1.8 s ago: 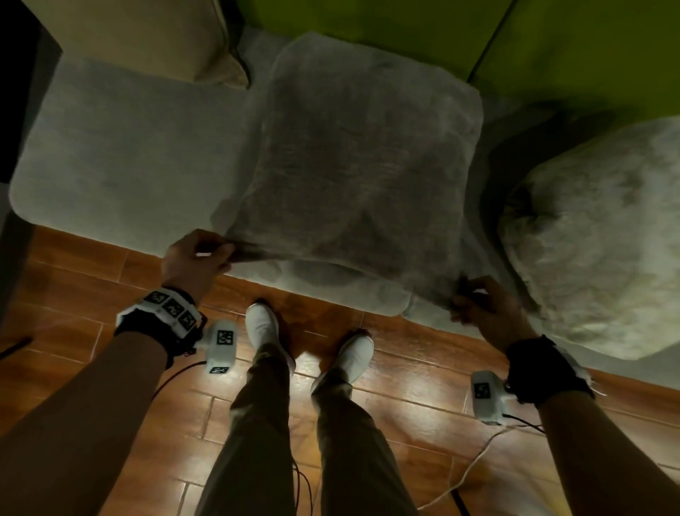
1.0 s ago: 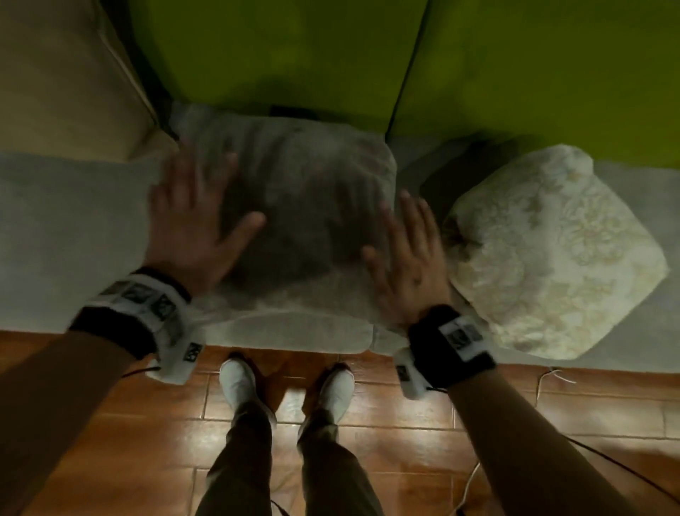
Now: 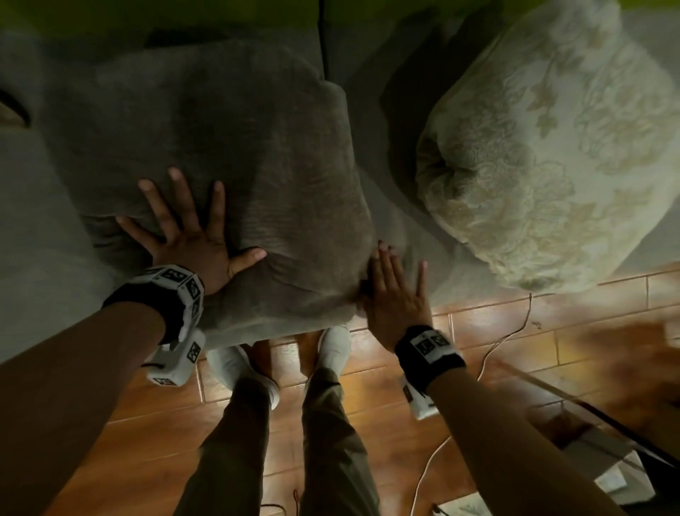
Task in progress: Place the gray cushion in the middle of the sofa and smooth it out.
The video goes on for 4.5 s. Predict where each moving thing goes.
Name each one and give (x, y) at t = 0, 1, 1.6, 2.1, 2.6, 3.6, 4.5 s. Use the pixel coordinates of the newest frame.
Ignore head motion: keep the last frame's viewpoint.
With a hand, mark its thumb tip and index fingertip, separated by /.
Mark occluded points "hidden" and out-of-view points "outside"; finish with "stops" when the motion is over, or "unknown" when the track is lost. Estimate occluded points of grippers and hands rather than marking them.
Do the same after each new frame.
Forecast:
gray cushion: (212, 181) (229, 182) (220, 185) (224, 185) (209, 192) (217, 203) (217, 199)
left hand: (271, 247)/(211, 175) (176, 359)/(147, 318) (214, 311)/(183, 268) (195, 346)/(156, 312) (137, 316)/(60, 271) (139, 213)/(95, 124) outside
right hand: (363, 294)/(376, 253) (278, 302)/(297, 217) (216, 302)/(191, 241) (277, 326)/(247, 286) (365, 276)/(369, 207) (298, 178)/(275, 110) (346, 11)/outside

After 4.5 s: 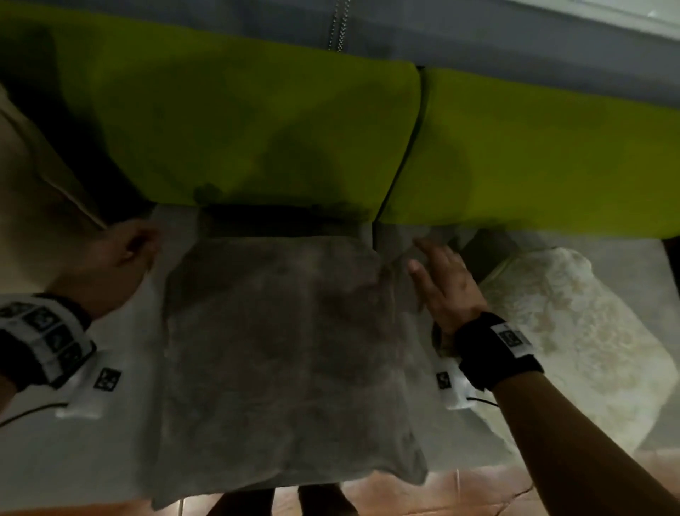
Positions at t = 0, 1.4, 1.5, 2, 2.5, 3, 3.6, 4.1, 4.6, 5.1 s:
gray cushion: (285, 360) (297, 368) (297, 363) (301, 367) (296, 361) (296, 348) (300, 332) (298, 340) (294, 346) (292, 350)
left hand: (155, 251)/(167, 250) (191, 289)/(201, 283) (188, 263)/(190, 262) (155, 219)/(158, 227) (177, 207)/(161, 201) (256, 355)/(265, 275) (264, 313)/(265, 247) (210, 210)/(204, 217) (224, 219)/(215, 245) (179, 210)/(183, 211)
right hand: (412, 262)/(413, 241) (437, 247)/(430, 239) (440, 250)/(432, 240) (445, 257)/(446, 250) (451, 248)/(442, 232) (344, 330)/(332, 275) (345, 301)/(346, 256) (364, 302)/(376, 247) (360, 329)/(371, 263) (408, 252)/(407, 242)

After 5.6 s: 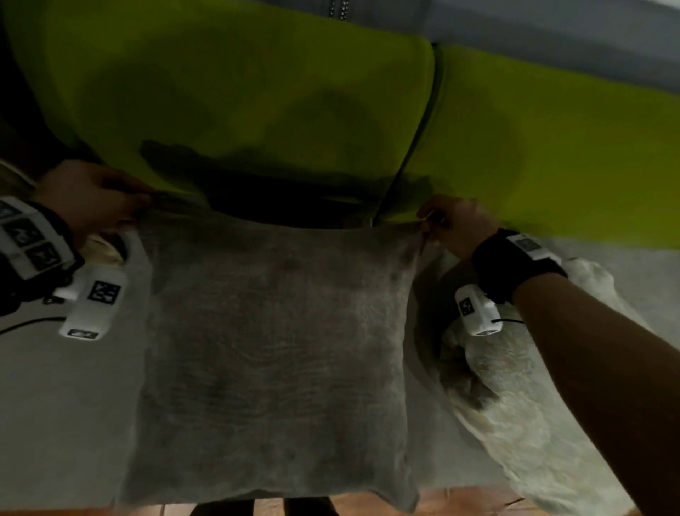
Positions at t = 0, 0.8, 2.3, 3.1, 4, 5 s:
gray cushion: (276, 353) (281, 350) (284, 325) (288, 320) (288, 343) (282, 348)
left hand: (149, 196)/(150, 191) (220, 343)/(216, 262) (242, 468)/(227, 381) (128, 496)/(137, 471) (261, 433)/(236, 363) (192, 377)/(164, 331)
right hand: (432, 222)/(422, 216) (336, 323)/(334, 269) (329, 468)/(349, 379) (397, 467)/(393, 426) (339, 408)/(342, 346) (373, 344)/(395, 338)

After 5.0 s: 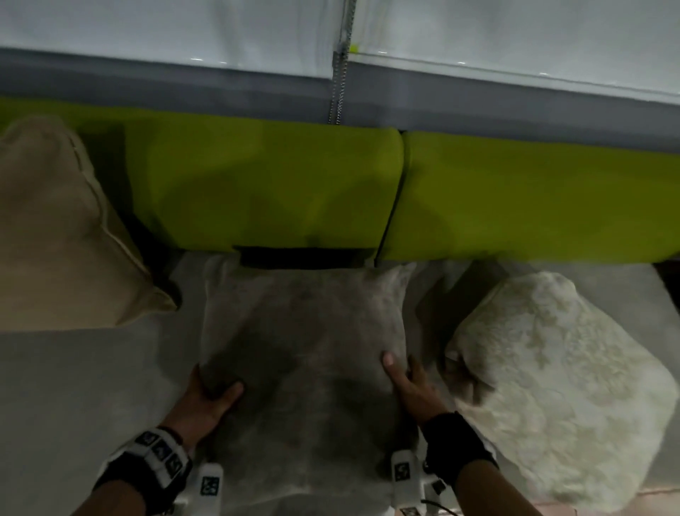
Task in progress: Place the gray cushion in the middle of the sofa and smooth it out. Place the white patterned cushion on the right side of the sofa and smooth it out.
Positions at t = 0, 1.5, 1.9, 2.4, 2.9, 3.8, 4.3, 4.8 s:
gray cushion: (306, 378) (355, 240) (526, 334) stops
white patterned cushion: (558, 385) (558, 385) (558, 385) (557, 379) (584, 384) (615, 364) (591, 362) (593, 359)
left hand: (246, 380)/(212, 360) (308, 297)/(289, 247) (302, 358)/(315, 342) (548, 339)/(499, 293) (607, 347)/(545, 324) (540, 419)/(548, 412) (582, 466)/(564, 446) (588, 454)/(574, 435)
right hand: (384, 351)/(403, 352) (420, 274)/(454, 237) (520, 373)/(519, 335) outside outside outside outside (673, 435)/(668, 422)

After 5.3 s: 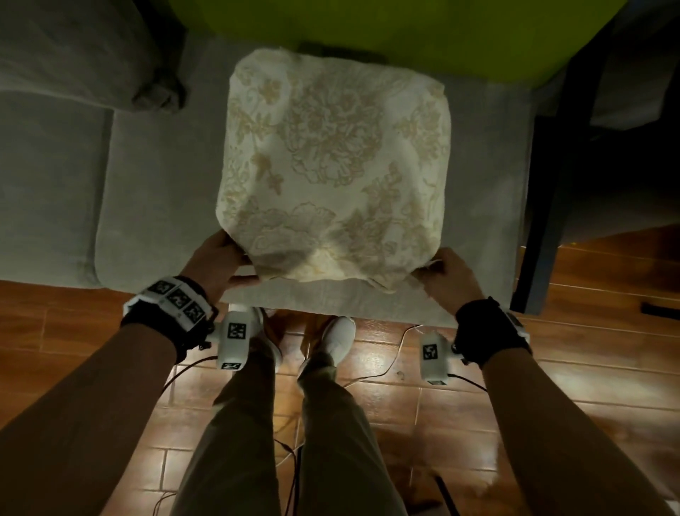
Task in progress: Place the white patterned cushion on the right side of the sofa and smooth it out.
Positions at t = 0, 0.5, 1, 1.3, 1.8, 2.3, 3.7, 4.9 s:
white patterned cushion: (335, 168) (335, 169) (333, 179) (333, 178) (340, 179) (339, 181) (331, 180) (332, 178)
left hand: (257, 250)/(261, 230) (256, 240)/(262, 231) (190, 292)/(186, 285) (198, 271)/(189, 258) (358, 218)/(338, 127) (359, 221)/(340, 159) (283, 241)/(255, 200) (231, 237)/(192, 204)
right hand: (408, 266)/(417, 257) (433, 289)/(435, 283) (433, 276)/(431, 282) (445, 267)/(442, 276) (376, 203)/(410, 161) (359, 216)/(388, 185) (334, 256)/(380, 193) (308, 233)/(323, 177)

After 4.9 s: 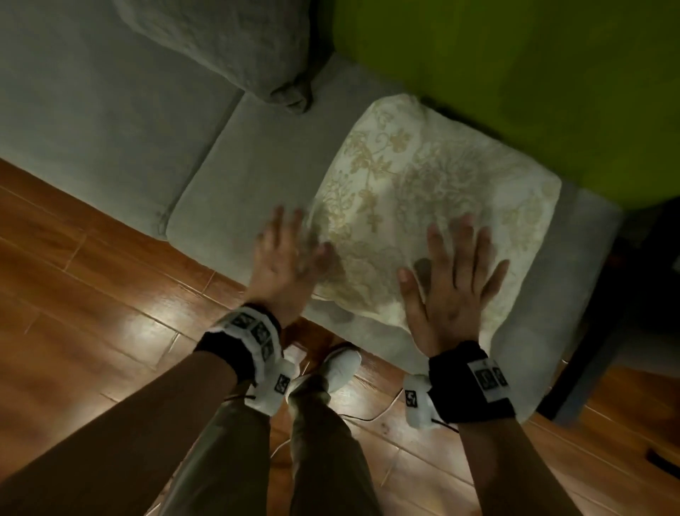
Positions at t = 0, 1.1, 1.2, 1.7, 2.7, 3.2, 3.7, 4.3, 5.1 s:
white patterned cushion: (427, 218) (427, 218) (427, 218) (430, 233) (417, 234) (440, 227) (448, 231) (451, 217) (438, 212)
left hand: (329, 249)/(303, 205) (297, 263)/(295, 220) (302, 195)/(304, 151) (406, 222)/(405, 167) (406, 130)/(397, 141) (427, 139)/(464, 101) (416, 79)/(410, 78) (452, 107)/(456, 67) (438, 180)/(443, 143)
right hand: (402, 272)/(434, 227) (516, 339)/(534, 309) (545, 307)/(572, 278) (460, 249)/(474, 213) (544, 189)/(533, 189) (606, 207)/(614, 202) (641, 211)/(649, 200) (568, 198)/(569, 168) (485, 211)/(495, 181)

